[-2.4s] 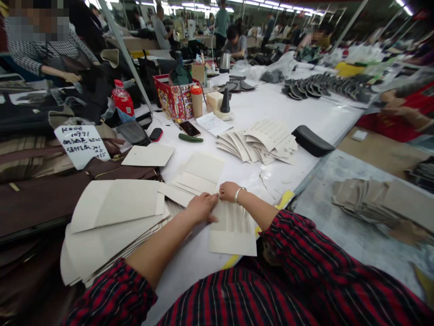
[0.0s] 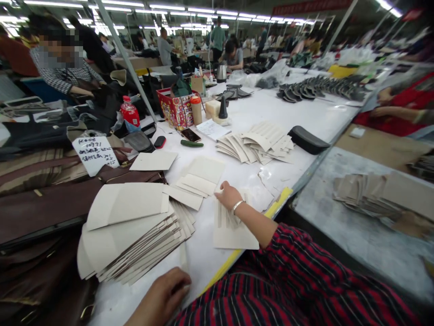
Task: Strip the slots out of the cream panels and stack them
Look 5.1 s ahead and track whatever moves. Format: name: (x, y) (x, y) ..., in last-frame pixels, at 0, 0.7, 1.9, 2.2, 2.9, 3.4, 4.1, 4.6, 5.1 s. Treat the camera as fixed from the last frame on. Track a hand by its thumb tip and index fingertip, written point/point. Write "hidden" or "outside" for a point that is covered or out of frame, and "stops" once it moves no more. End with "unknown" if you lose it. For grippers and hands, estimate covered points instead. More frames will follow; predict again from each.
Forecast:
cream slotted panel: (234, 222) (230, 216) (263, 133) stops
cream slotted panel: (203, 174) (203, 174) (203, 176) (205, 177) (232, 215) stops
cream slotted panel: (193, 186) (193, 186) hidden hidden (209, 197) (210, 191) stops
bunch of thin cream strips: (235, 216) (308, 247) hidden hidden hidden hidden hidden hidden hidden
bunch of thin cream strips: hidden hidden hidden hidden hidden (262, 211) (271, 213) (267, 208) (266, 209)
left hand: (191, 287)/(191, 291) (231, 246)/(229, 231) (216, 194)/(209, 178) (220, 195)/(214, 184) (247, 211)/(247, 197) (250, 218)/(253, 196) (247, 201)/(247, 199) (246, 193)/(246, 192) (243, 208)/(244, 195)
right hand: (215, 198)/(219, 192) (303, 229)/(307, 226) (263, 153)/(263, 152) (229, 191)/(228, 182) (257, 198)/(254, 192) (253, 196)/(253, 195) (257, 191)/(258, 197) (251, 192)/(254, 199) (251, 192)/(254, 197)

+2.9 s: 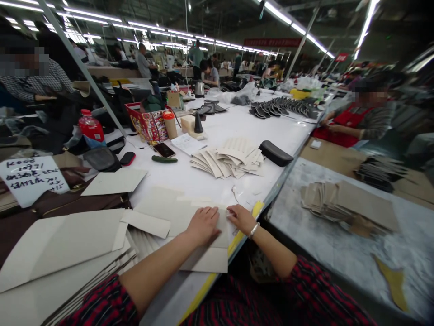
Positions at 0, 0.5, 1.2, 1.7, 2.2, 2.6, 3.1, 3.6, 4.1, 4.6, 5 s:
bunch of thin cream strips: hidden (236, 231) (243, 234) (240, 228) (239, 229) (238, 226) (263, 308) (242, 239) (233, 230) (234, 229) (231, 238)
left hand: (219, 234)/(219, 218) (223, 242)/(226, 216) (219, 222)/(220, 220) (220, 212)/(220, 211) (215, 231)/(217, 216) (215, 237)/(218, 218) (215, 246)/(217, 220) (211, 214)/(213, 211) (213, 211)/(214, 211) (207, 238)/(210, 222) (208, 239)/(212, 215)
right hand: (230, 218)/(227, 211) (227, 216)/(227, 215) (229, 211)/(231, 217) (224, 211)/(228, 218) (225, 211)/(228, 216) (219, 215)/(220, 213) (219, 271)/(220, 270) (222, 212)/(225, 217) (218, 210)/(220, 211) (217, 211)/(215, 205) (214, 221)/(213, 220)

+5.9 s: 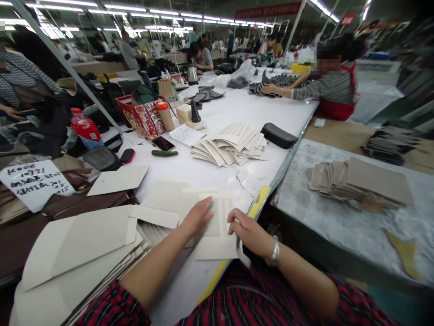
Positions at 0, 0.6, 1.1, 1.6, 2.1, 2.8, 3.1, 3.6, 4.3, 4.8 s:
bunch of thin cream strips: (242, 253) (234, 213) (231, 216) (242, 235) (260, 268) (226, 216) (227, 216) (228, 215) (227, 222) (254, 259)
left hand: (213, 212)/(215, 200) (213, 200)/(213, 198) (209, 214)/(212, 201) (210, 223)/(213, 206) (208, 233)/(212, 208) (203, 202)/(206, 199) (204, 202)/(205, 201) (201, 219)/(202, 209) (205, 231)/(203, 209) (205, 232)/(209, 210)
right hand: (232, 224)/(228, 224) (220, 199)/(220, 203) (219, 198)/(221, 199) (214, 206)/(214, 204) (221, 289)/(218, 287) (211, 198)/(214, 199) (211, 199)/(214, 198) (207, 201)/(208, 195) (204, 207)/(206, 205) (214, 276)/(213, 276)

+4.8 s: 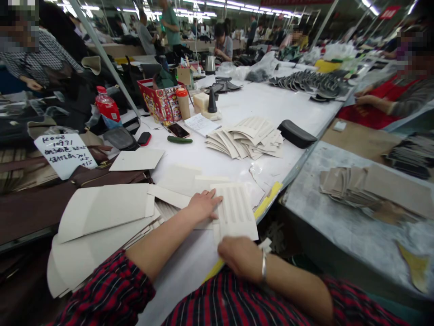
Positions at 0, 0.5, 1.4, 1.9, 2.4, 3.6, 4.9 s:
cream slotted panel: (234, 213) (233, 214) (234, 214) (242, 210) (240, 210) (258, 120) (254, 127)
cream slotted panel: (202, 187) (202, 187) (202, 187) (202, 187) (202, 187) (215, 207) (220, 222)
bunch of thin cream strips: (264, 246) (234, 213) (231, 205) (260, 289) (300, 243) hidden hidden
left hand: (216, 218)/(221, 198) (210, 193)/(211, 188) (214, 252)/(215, 253) (216, 249)/(212, 250) (227, 244)/(221, 228) (210, 219)/(210, 202) (234, 227)/(236, 204)
right hand: (225, 257)/(223, 257) (220, 190)/(223, 194) (216, 191)/(220, 188) (220, 274)/(222, 261) (308, 224)/(312, 231) (268, 133)/(269, 131) (245, 240)/(244, 243)

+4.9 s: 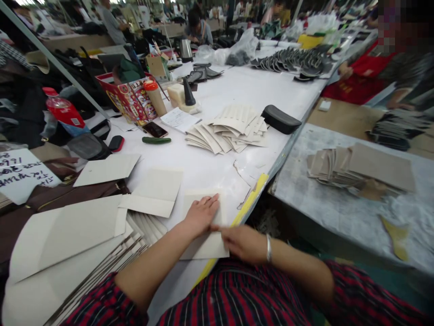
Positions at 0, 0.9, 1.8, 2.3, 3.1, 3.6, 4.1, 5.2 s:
bunch of thin cream strips: hidden (246, 212) hidden hidden (231, 238) (253, 267) (288, 228) hidden
left hand: (218, 230)/(220, 205) (214, 197)/(215, 195) (210, 222)/(211, 203) (208, 232)/(210, 200) (203, 208)/(207, 198) (202, 205)/(205, 197) (204, 199)/(207, 197) (200, 221)/(203, 206)
right hand: (227, 246)/(227, 248) (220, 194)/(224, 200) (213, 200)/(213, 196) (218, 259)/(219, 259) (213, 197)/(220, 202) (231, 252)/(233, 250) (280, 217)/(287, 217) (209, 195)/(210, 195)

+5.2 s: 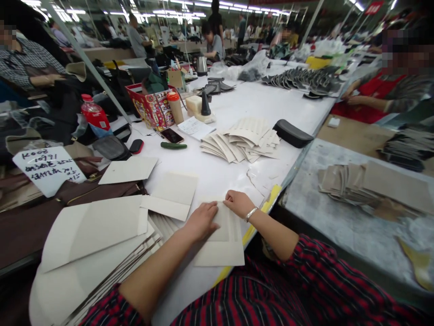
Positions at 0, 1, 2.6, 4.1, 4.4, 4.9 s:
bunch of thin cream strips: hidden (222, 281) (234, 233) (234, 238) (230, 251) (219, 284)
left hand: (217, 227)/(219, 212) (213, 219)/(215, 207) unknown
right hand: (225, 203)/(225, 203) (224, 248)/(219, 248) (213, 214)/(213, 213) (212, 222)/(214, 218) (212, 225)/(212, 223) (216, 259)/(216, 260)

